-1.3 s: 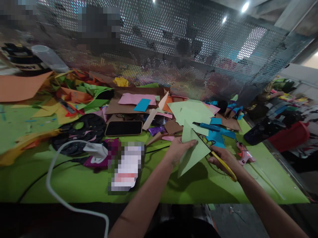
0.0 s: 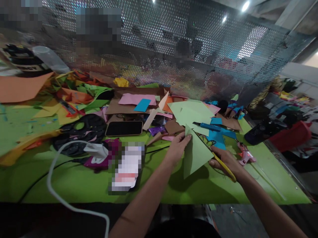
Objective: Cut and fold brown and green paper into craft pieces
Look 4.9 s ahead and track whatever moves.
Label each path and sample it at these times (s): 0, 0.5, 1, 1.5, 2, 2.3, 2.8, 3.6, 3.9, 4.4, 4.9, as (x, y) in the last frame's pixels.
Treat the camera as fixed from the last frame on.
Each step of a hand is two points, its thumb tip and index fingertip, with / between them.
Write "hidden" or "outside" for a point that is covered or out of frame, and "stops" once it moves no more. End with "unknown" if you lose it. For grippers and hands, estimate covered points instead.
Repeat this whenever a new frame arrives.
light green paper square: (195, 152) (195, 153) (190, 144) (191, 139) (205, 157) (204, 170) (200, 184) (194, 172) (193, 170) stops
yellow-handled scissors: (214, 157) (214, 157) (215, 124) (210, 122) stops
left hand: (192, 135)/(193, 134) (194, 136)/(195, 136) (183, 130)/(182, 129) (186, 132)/(182, 128) (188, 152)/(200, 137) (184, 166)/(190, 168) (177, 190)/(192, 183) (184, 178)/(182, 180) (179, 171)/(178, 168) (179, 173)/(179, 171) (178, 171)/(178, 171)
right hand: (207, 161)/(212, 160) (205, 160)/(211, 160) (212, 129)/(213, 125) (205, 123)/(200, 128) (206, 149)/(210, 150) (212, 152)/(215, 159) (215, 179)/(207, 174) (209, 175)/(209, 180) (204, 168)/(206, 168) (205, 170)/(199, 167) (205, 169)/(199, 164)

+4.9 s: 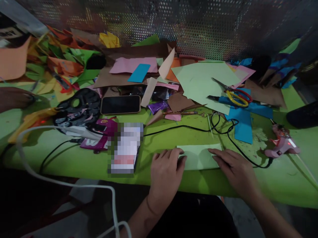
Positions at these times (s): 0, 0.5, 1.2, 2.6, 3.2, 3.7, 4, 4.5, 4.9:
light green paper square: (199, 157) (198, 157) (199, 156) (198, 158) (199, 170) (200, 170) (199, 169) (202, 174) (205, 172)
left hand: (182, 157)/(182, 156) (183, 157)/(185, 150) (201, 187)/(206, 164) (177, 183)/(181, 160) (184, 174)/(185, 149) (179, 171)/(185, 147) (177, 170)/(184, 150) (183, 197)/(192, 169) (185, 199)/(197, 176)
right hand: (216, 158)/(209, 150) (214, 157)/(209, 150) (214, 168)/(208, 157) (200, 167)/(194, 145) (203, 160)/(206, 162) (210, 158)/(202, 155) (212, 165)/(202, 162) (227, 171)/(219, 173) (234, 172)/(218, 168)

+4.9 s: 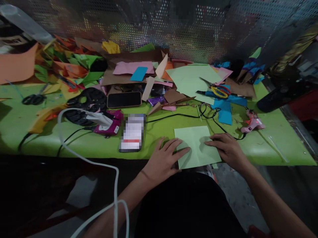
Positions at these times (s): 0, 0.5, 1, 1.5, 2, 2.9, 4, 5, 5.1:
light green paper square: (196, 147) (194, 138) (193, 136) (193, 135) (193, 135) (192, 135) (193, 136) (191, 138) (191, 130)
left hand: (181, 168)/(189, 149) (180, 148)/(182, 148) (178, 138)/(176, 137) (176, 136)/(176, 136) (176, 136)/(175, 130) (184, 147)/(192, 138) (178, 159)/(183, 144) (174, 147)/(175, 132) (177, 136)/(176, 119)
right hand: (217, 145)/(205, 143) (213, 144)/(210, 147) (208, 139)/(205, 134) (207, 137)/(203, 133) (207, 136)/(203, 132) (207, 137)/(203, 132) (212, 157)/(206, 146) (201, 130)/(202, 130) (202, 126)/(203, 125)

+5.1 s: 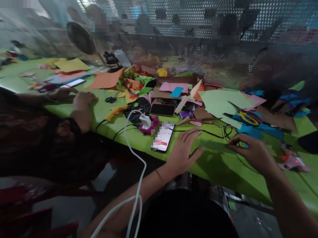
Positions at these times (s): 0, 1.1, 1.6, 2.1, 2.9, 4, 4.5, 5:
light green paper square: (215, 147) (228, 122) (229, 113) (227, 118) (232, 119) (232, 126) (234, 130) (231, 131)
left hand: (203, 148)/(204, 133) (220, 111)/(226, 119) (221, 115)/(222, 115) (218, 112)/(218, 112) (219, 119)/(218, 115) (224, 122)/(222, 125) (228, 124)/(226, 127) (226, 126)/(224, 130)
right hand: (227, 145)/(228, 145) (246, 116)/(240, 115) (248, 116)/(242, 115) (243, 119)/(245, 113) (248, 119)/(250, 116) (257, 116)/(254, 107) (233, 123)/(235, 120) (245, 116)/(247, 122)

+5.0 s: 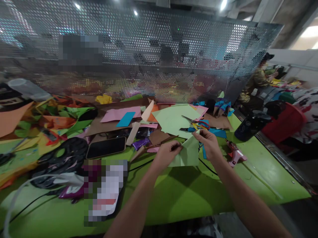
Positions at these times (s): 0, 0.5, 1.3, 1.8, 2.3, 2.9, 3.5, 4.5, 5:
light green paper square: (187, 153) (188, 154) (191, 151) (195, 144) (190, 150) (183, 137) (192, 140) (189, 144) (191, 140)
left hand: (182, 147)/(182, 151) (184, 147)/(182, 152) (184, 147)/(182, 152) (173, 144)/(174, 147) (183, 145)/(183, 149) (173, 139)/(173, 143) (176, 142)/(179, 142) (176, 141)/(177, 142) (178, 142)/(181, 137)
right hand: (193, 134)/(197, 138) (194, 135)/(195, 135) (198, 130)/(200, 133) (208, 126)/(211, 130) (197, 132)/(198, 132) (194, 134)/(194, 130) (188, 140)/(186, 139) (185, 141)/(184, 140) (184, 142)/(185, 136)

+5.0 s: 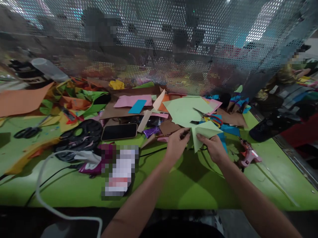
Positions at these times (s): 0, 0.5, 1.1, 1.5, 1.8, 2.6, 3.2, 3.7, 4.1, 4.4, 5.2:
light green paper square: (204, 134) (202, 135) (200, 136) (202, 135) (202, 134) (206, 132) (206, 130) (208, 130) (204, 133) (191, 124) (200, 134)
left hand: (189, 134)/(192, 130) (189, 135)/(193, 130) (186, 132)/(189, 132) (188, 134)/(191, 128) (191, 135)/(193, 127) (194, 137)/(197, 131) (194, 139)/(198, 132) (200, 143)/(199, 131) (184, 137)/(190, 128) (180, 132)/(182, 125) (178, 137)/(187, 127)
right hand: (197, 134)/(197, 129) (198, 133)/(197, 131) (196, 137)/(194, 136) (195, 137)/(194, 138) (196, 135)/(194, 135) (196, 134)/(195, 131) (198, 132)/(197, 133) (198, 131)/(197, 129) (196, 136)/(196, 131) (205, 131)/(214, 119) (209, 134)/(209, 128)

